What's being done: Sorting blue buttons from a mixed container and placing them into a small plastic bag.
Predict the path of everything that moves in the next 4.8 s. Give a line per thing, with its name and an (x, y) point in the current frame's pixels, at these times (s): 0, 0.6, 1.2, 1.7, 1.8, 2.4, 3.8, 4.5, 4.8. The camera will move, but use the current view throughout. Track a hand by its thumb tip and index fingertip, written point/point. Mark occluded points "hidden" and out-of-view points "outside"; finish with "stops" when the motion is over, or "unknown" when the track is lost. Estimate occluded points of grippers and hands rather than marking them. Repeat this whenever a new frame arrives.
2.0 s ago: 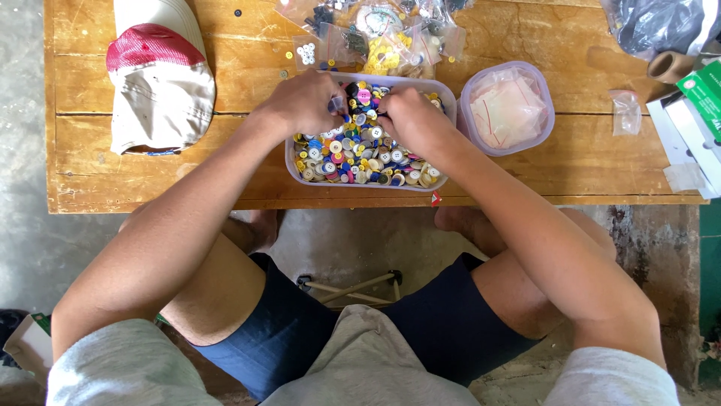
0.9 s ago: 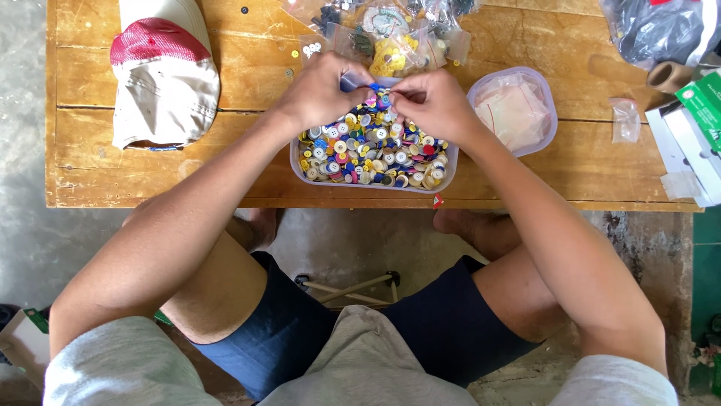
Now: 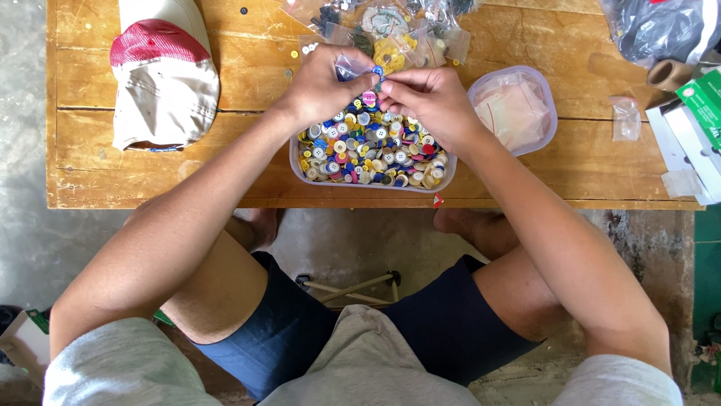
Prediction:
small clear plastic bag: (347, 69) (345, 67) (352, 107) (346, 88) (347, 82) (345, 75) (365, 96) (337, 49) (347, 63)
blue buttons: (379, 73) (378, 74) (374, 89) (370, 100) (373, 97) (381, 85) hidden hidden hidden
left hand: (378, 79)/(378, 71) (375, 75)/(375, 67) (359, 126)/(364, 117) (366, 105)/(372, 99) (373, 103)/(376, 95) (375, 94)/(375, 87) (391, 118)/(391, 104) (377, 69)/(361, 65) (369, 71)/(376, 91)
right hand: (383, 89)/(376, 83) (385, 89)/(380, 80) (378, 132)/(389, 142) (381, 115)/(378, 125) (382, 100)/(374, 101) (378, 94)/(371, 83) (384, 97)/(373, 87) (408, 135)/(416, 145) (398, 121)/(405, 142)

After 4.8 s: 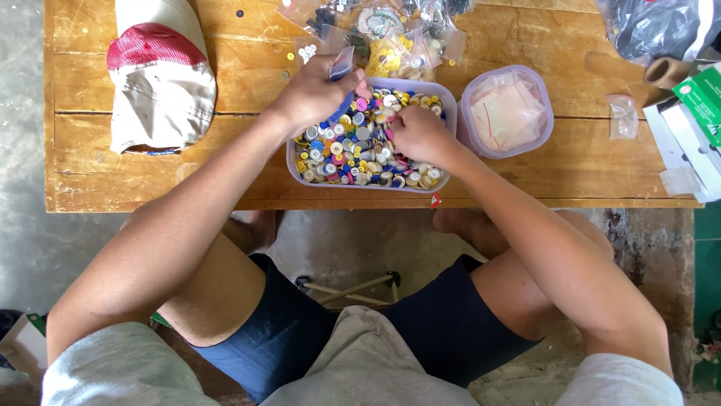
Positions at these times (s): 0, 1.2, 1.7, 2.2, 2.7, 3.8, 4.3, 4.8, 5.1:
small clear plastic bag: (341, 64) (338, 117) (328, 99) (358, 98) (357, 91) (380, 130) (365, 105) (368, 154) (364, 134)
blue buttons: hidden hidden (352, 116) (383, 101) (414, 118) (396, 130) hidden hidden hidden
left hand: (363, 72)/(371, 91) (343, 134)/(347, 110) (350, 122)/(348, 113) (386, 116)/(376, 110) (401, 112)/(391, 100) (395, 140)/(362, 147) (393, 111)/(366, 128) (371, 169)/(362, 166) (370, 149)/(369, 140)
right hand: (394, 121)/(402, 143) (358, 142)/(355, 133) (357, 128)/(353, 115) (389, 92)/(377, 97) (409, 94)/(395, 96) (406, 141)/(383, 113) (419, 116)/(413, 106) (384, 181)/(380, 180) (399, 145)/(396, 136)

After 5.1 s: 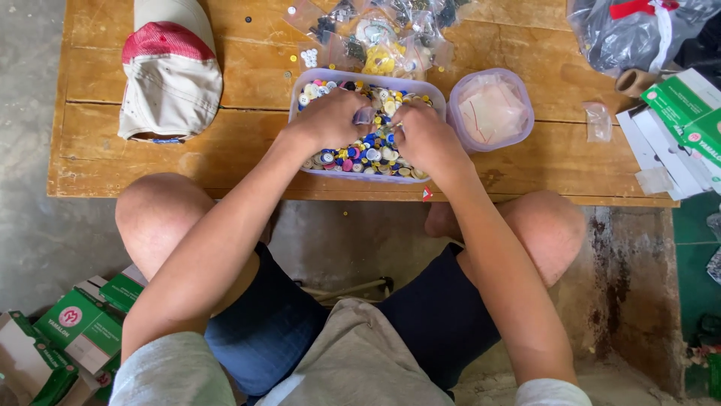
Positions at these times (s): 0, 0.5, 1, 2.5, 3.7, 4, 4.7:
small clear plastic bag: (364, 116) (361, 132) (352, 90) (373, 94) (359, 128) (349, 109) (357, 121)
left hand: (369, 130)/(368, 123) (357, 146)/(362, 125) (380, 94)/(362, 101) (389, 100)/(390, 108) (360, 140)/(369, 120) (353, 116)/(361, 101) (359, 127)/(365, 119)
right hand: (395, 131)/(393, 124) (387, 144)/(385, 135) (379, 151)/(380, 136) (374, 150)/(374, 141) (386, 154)/(382, 140) (386, 145)/(381, 137) (384, 129)/(377, 117)

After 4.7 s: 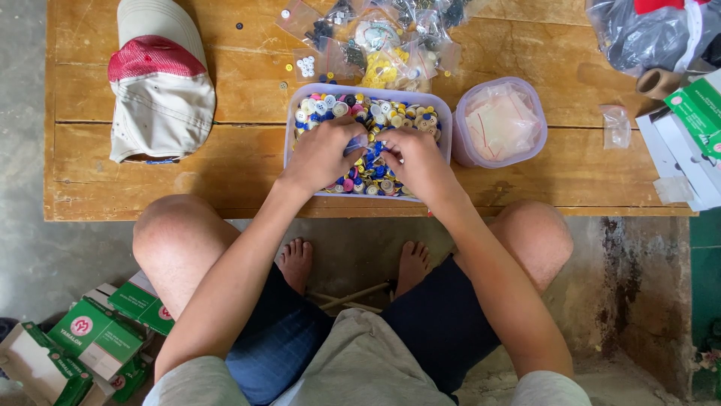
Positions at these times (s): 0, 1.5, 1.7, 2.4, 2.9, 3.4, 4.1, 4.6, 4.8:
small clear plastic bag: (356, 144) (341, 126) (355, 147) (362, 159) (361, 159) (361, 161) (354, 142) (360, 147) (359, 145)
blue button: hidden hidden hidden hidden hidden hidden (384, 130) (369, 145) hidden
left hand: (358, 152)/(365, 142) (358, 134)/(367, 113) (363, 157)/(371, 148) (362, 170)/(371, 155) (363, 174)/(371, 154) (363, 177)/(371, 157) (381, 149)/(385, 116) (389, 163)/(393, 126) (390, 160)/(391, 126)
right hand: (385, 151)/(377, 139) (383, 135)/(385, 116) (394, 160)/(383, 156) (385, 180)/(381, 174) (384, 179)/(379, 173) (378, 176)/(373, 169) (387, 136)/(383, 123) (375, 145)/(365, 132) (378, 140)/(360, 137)

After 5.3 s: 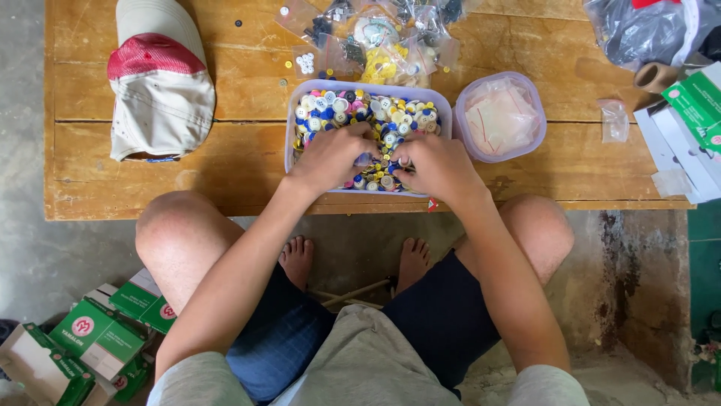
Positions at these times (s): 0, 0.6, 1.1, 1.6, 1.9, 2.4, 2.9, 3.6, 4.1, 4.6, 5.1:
small clear plastic bag: (364, 159) (370, 159) (360, 141) (359, 142) (368, 156) (363, 152) (361, 153) (356, 137) (345, 124) (352, 131) (365, 141)
blue buttons: hidden hidden (388, 136) hidden hidden hidden (380, 154) (386, 136) (386, 131) (386, 131) (396, 135)
left hand: (360, 164)/(375, 158) (365, 161)/(376, 161) (381, 142)/(390, 135) (364, 147)/(371, 140) (366, 164)/(375, 154) (362, 157)/(373, 149) (362, 158)/(372, 154) (377, 139)/(385, 134) (363, 118)/(376, 114) (376, 134)/(385, 126) (386, 144)/(396, 134)
right hand: (401, 173)/(401, 164) (391, 168)/(389, 163) (392, 143)/(390, 135) (405, 157)/(405, 153) (396, 155)/(394, 149) (385, 160)/(378, 153) (377, 164)/(376, 146) (390, 132)/(381, 121) (394, 130)/(380, 116) (394, 134)/(381, 115) (399, 140)/(380, 114)

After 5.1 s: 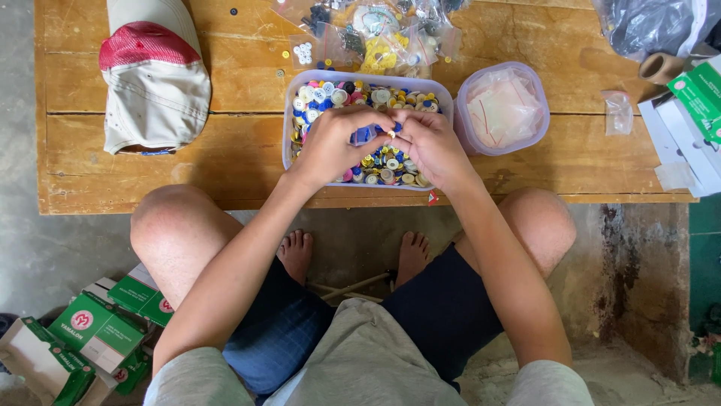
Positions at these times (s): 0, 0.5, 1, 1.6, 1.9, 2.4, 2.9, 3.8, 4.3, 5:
small clear plastic bag: (364, 134) (354, 132) (362, 134) (361, 136) (356, 131) (358, 141) (343, 118) (374, 135) (375, 135) (373, 145)
blue buttons: (395, 127) (382, 126) (387, 132) (385, 142) (384, 140) (384, 145) (386, 136) (377, 130) (377, 130) hidden
left hand: (385, 137)/(395, 127) (375, 132)/(384, 123) (386, 142)/(398, 120) (374, 140)/(392, 127) (371, 131)/(390, 122) (375, 144)/(382, 145) (365, 123)/(371, 116) (386, 140)/(388, 92) (391, 135)/(393, 96) (395, 152)/(391, 75)
right hand: (398, 132)/(379, 106) (396, 130)/(380, 108) (395, 122)/(380, 113) (389, 129)/(375, 131) (387, 126)/(370, 124) (390, 134)/(372, 120) (396, 129)/(373, 113) (390, 130)/(368, 110) (389, 131)/(373, 110) (378, 136)/(371, 116)

